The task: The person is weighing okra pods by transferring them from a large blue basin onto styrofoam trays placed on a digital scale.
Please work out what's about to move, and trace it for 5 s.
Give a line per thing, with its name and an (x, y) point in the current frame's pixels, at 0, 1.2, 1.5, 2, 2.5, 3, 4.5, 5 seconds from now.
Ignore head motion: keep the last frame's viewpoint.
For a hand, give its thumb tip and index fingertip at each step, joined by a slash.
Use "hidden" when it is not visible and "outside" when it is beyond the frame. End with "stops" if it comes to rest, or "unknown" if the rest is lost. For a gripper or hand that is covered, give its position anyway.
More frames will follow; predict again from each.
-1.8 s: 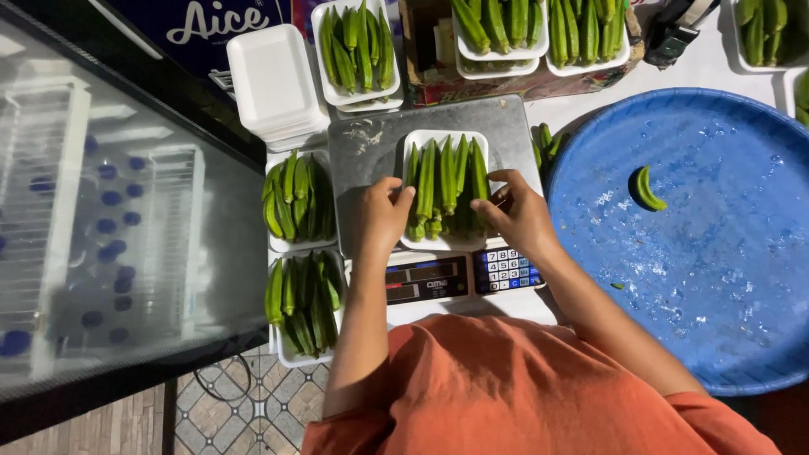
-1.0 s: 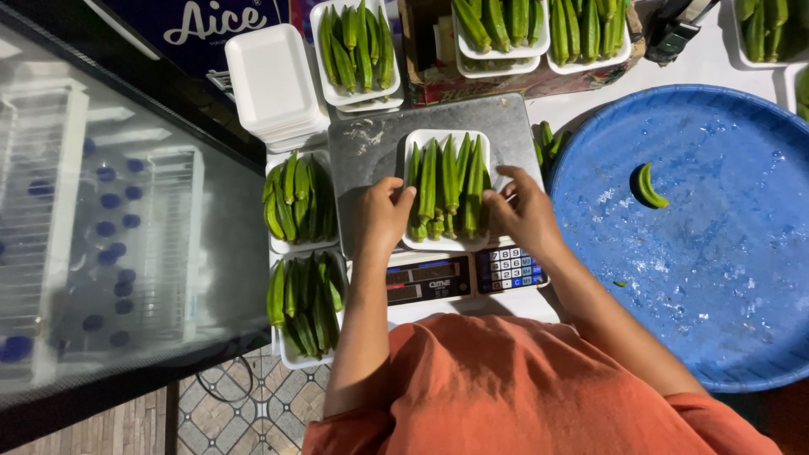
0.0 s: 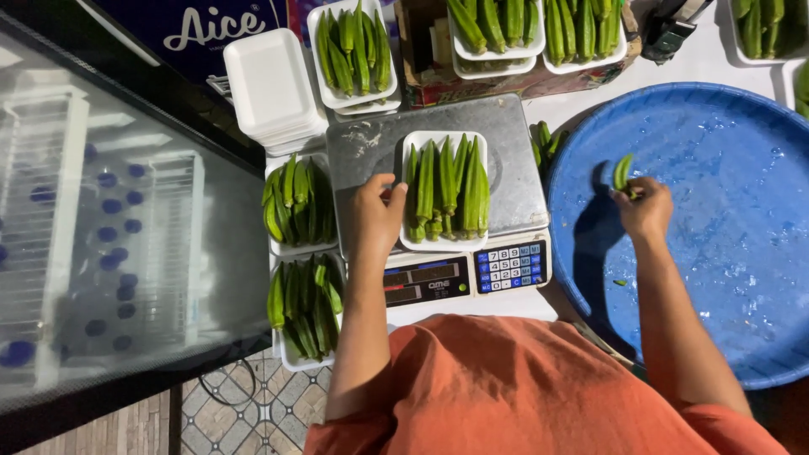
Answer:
curved okra pod: (622, 174) (423, 149) (430, 150) (434, 158) stops
left hand: (402, 185)/(396, 179) (424, 157)/(410, 151) (436, 152)/(422, 146) (433, 150)/(425, 152) (425, 153)/(419, 153) (397, 175)/(395, 169) (401, 216)/(400, 206) (415, 224)/(411, 215)
right hand: (614, 192)/(626, 181) (493, 207)/(496, 205) (498, 205)/(500, 205) (490, 198)/(490, 179) (500, 200)/(505, 185) (601, 264)/(611, 252) (486, 212)/(479, 202) (498, 203)/(488, 194)

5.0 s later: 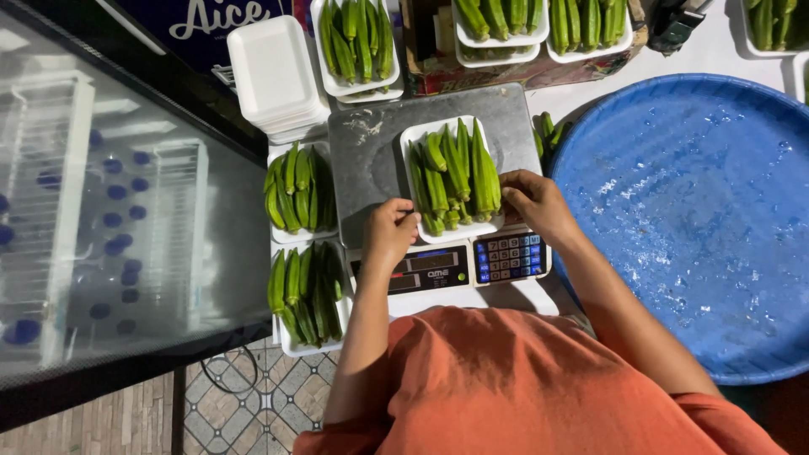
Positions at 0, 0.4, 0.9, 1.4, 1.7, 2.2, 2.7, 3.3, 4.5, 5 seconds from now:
left hand: (416, 216)/(412, 207) (414, 214)/(411, 204) (412, 223)/(407, 204) (410, 221)/(407, 202) (409, 220)/(406, 202) (412, 218)/(406, 205) (412, 218)/(405, 206) (413, 221)/(405, 208) (415, 222)/(406, 209) (400, 211)/(398, 202)
right hand: (500, 195)/(490, 187) (501, 193)/(495, 185) (501, 193)/(494, 182) (499, 195)/(491, 186) (550, 159)/(547, 152) (560, 173)/(553, 169) (545, 172)/(547, 174) (544, 170)/(545, 166) (554, 159)/(561, 156) (560, 153)/(560, 149)

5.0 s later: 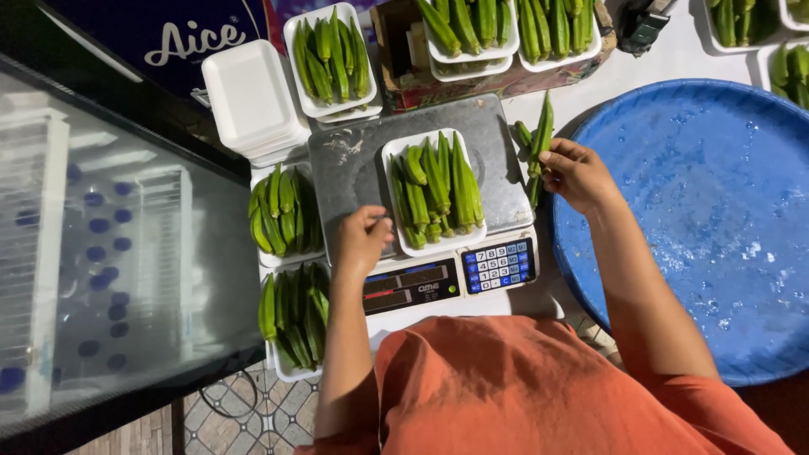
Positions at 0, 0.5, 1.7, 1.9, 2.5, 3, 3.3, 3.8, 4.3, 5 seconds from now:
white foam tray of okra: (434, 191) (434, 191) (595, 167) (643, 173) (646, 185) stops
white foam tray of okra: (329, 59) (329, 59) (329, 59) (329, 59) (329, 59) (329, 59) (329, 59) (338, 61) (334, 61) (440, 176)
long okra pod: (544, 130) (527, 174) stops
left hand: (386, 223)/(383, 213) (394, 216)/(389, 204) (487, 209)/(484, 191) (476, 213)/(475, 197) (472, 217)/(472, 203) (416, 196)/(419, 183) (333, 141)/(329, 133) (316, 112)/(312, 109) (320, 127)/(311, 117) (415, 237)/(406, 220)
right hand: (540, 155)/(540, 151) (533, 174)/(539, 166) (630, 223)/(633, 201) (662, 227)/(672, 216) (667, 232)/(675, 220) (692, 181)/(691, 184) (498, 126)/(494, 121) (388, 94)/(386, 97) (382, 96)/(380, 90) (488, 223)/(483, 215)

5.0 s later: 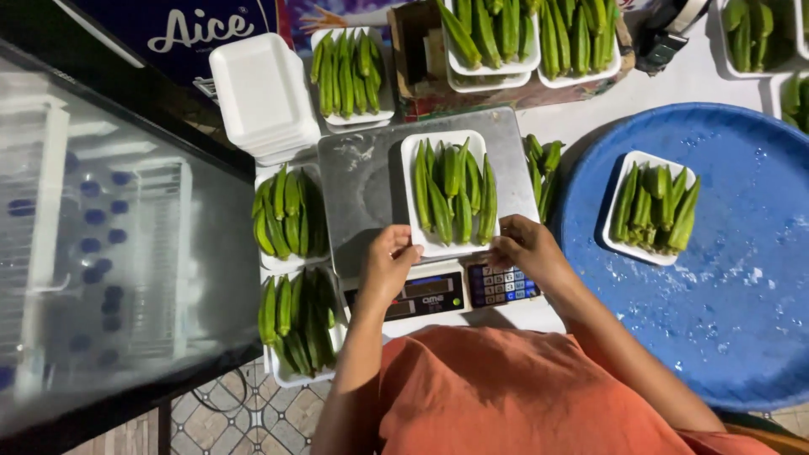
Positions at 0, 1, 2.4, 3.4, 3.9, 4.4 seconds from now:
long okra pod: (535, 181) (535, 174) (507, 178) (436, 182) stops
left hand: (419, 250)/(411, 232) (405, 254)/(399, 242) (475, 222)/(467, 204) (445, 208)/(425, 193) (450, 202)/(427, 187) (450, 204)/(428, 188)
right hand: (495, 241)/(490, 232) (541, 188)/(547, 187) (511, 185)/(511, 186) (547, 187)/(547, 194) (543, 200)/(549, 195) (543, 182)/(543, 180)

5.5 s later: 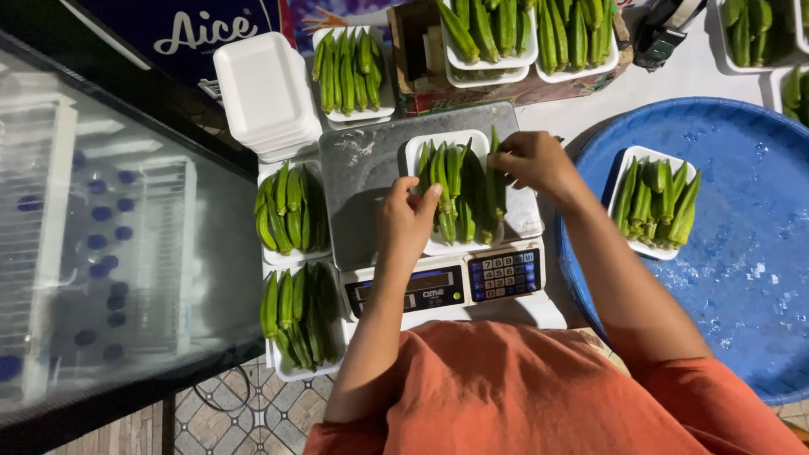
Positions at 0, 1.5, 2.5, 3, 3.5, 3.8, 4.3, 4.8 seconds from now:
slender okra pod: (494, 171) (478, 178) stops
short stubby okra pod: hidden (537, 144) (538, 133) (487, 187) (467, 202) (541, 149) (532, 163) (535, 164)
left hand: (437, 186)/(418, 184) (421, 212)/(409, 207) (417, 213)/(408, 207) (416, 212)/(407, 207) (417, 214)/(408, 208) (416, 215)/(407, 208) (416, 219)/(409, 211) (359, 211)/(337, 196)
right hand: (492, 160)/(498, 156) (543, 158)/(560, 147) (542, 143)/(552, 130) (491, 213)/(495, 191) (467, 228)/(481, 206) (538, 171)/(555, 154) (538, 189)/(548, 178) (518, 151)/(515, 156)

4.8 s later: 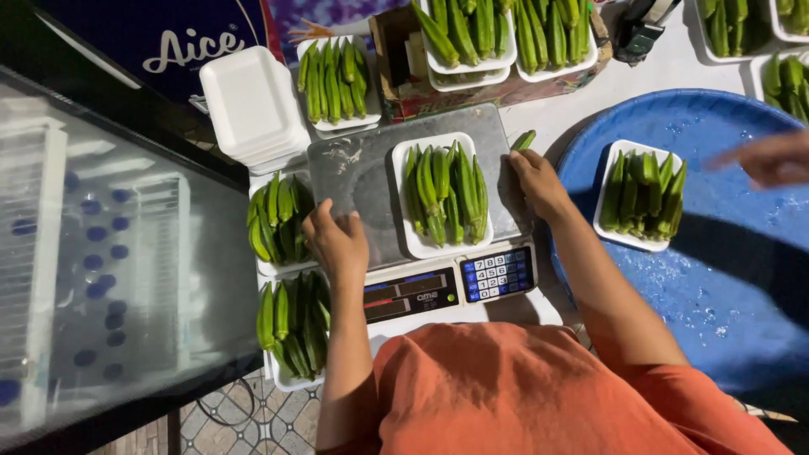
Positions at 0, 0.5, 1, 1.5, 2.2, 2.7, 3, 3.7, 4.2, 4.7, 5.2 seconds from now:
white foam tray of okra: (442, 195) (442, 195) (442, 195) (442, 195) (461, 233) (455, 237) (477, 222) (734, 179) (733, 213) (728, 217) (731, 221)
digital weighing scale: (421, 212) (424, 215) (437, 248) (445, 254) (428, 248) stops
left hand: (353, 218)/(330, 204) (352, 220)/(318, 209) (367, 265)/(333, 247) (373, 172)/(360, 158) (465, 142)/(437, 150) (449, 147)/(439, 162) (450, 149)/(437, 161) (446, 149)/(431, 158) (444, 149)/(430, 159) (442, 148)/(425, 161) (486, 149)/(467, 140)
right hand: (507, 152)/(505, 157) (516, 163)/(513, 165) (533, 203)/(529, 199) (537, 215)/(534, 207) (501, 277)/(495, 266) (499, 280)/(495, 275) (521, 269)/(516, 260) (739, 246)/(741, 240) (740, 263)/(745, 258) (728, 269)/(736, 262) (777, 278)/(774, 273)

